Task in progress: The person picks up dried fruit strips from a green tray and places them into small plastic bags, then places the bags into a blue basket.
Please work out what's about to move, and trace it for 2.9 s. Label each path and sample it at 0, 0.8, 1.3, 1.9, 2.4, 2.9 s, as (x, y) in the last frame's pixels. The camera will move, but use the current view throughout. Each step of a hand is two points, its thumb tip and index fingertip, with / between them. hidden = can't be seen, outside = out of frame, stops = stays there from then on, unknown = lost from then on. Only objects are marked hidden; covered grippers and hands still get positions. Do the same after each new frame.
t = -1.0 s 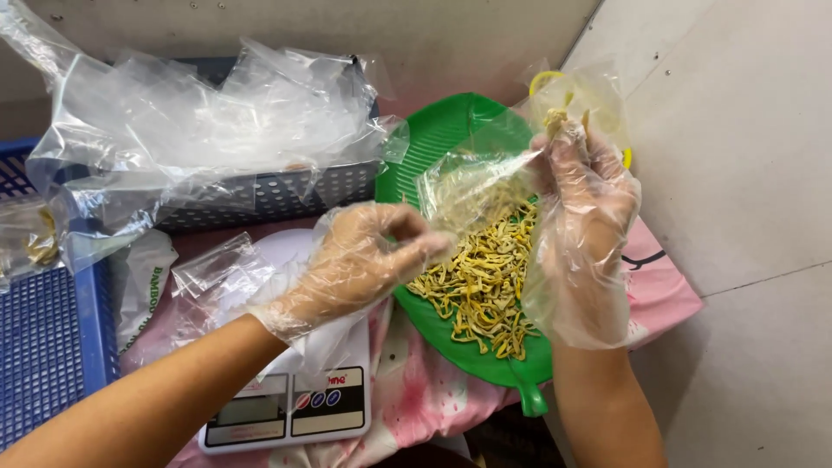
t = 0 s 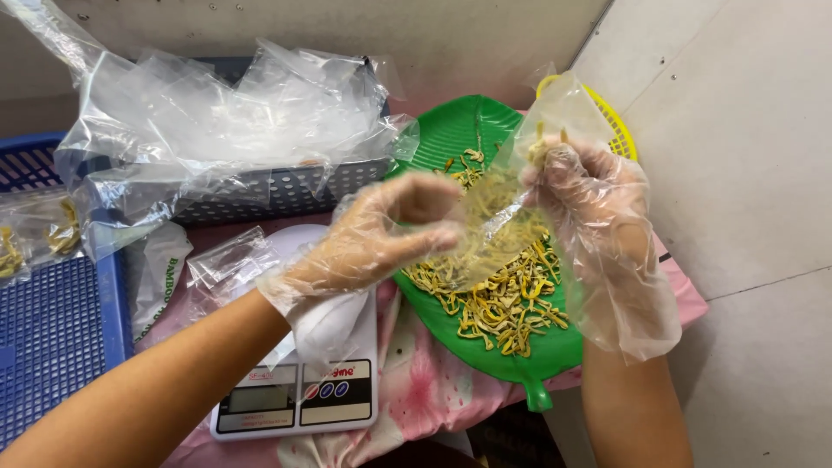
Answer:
small clear plastic bag: (487, 224) (495, 215) (470, 267) (450, 199) stops
pinch of yellow dried fruit strips: (542, 148) (531, 166) hidden hidden hidden hidden
left hand: (461, 238)/(456, 192) (430, 177)/(411, 194) (432, 176)/(498, 241) (443, 221)/(477, 181) (457, 216)/(486, 203) (470, 249)/(487, 208)
right hand: (592, 129)/(587, 125) (524, 187)/(533, 167) (493, 259)/(523, 259) (488, 257)/(471, 249) (481, 240)/(481, 256) (484, 232)/(496, 209)

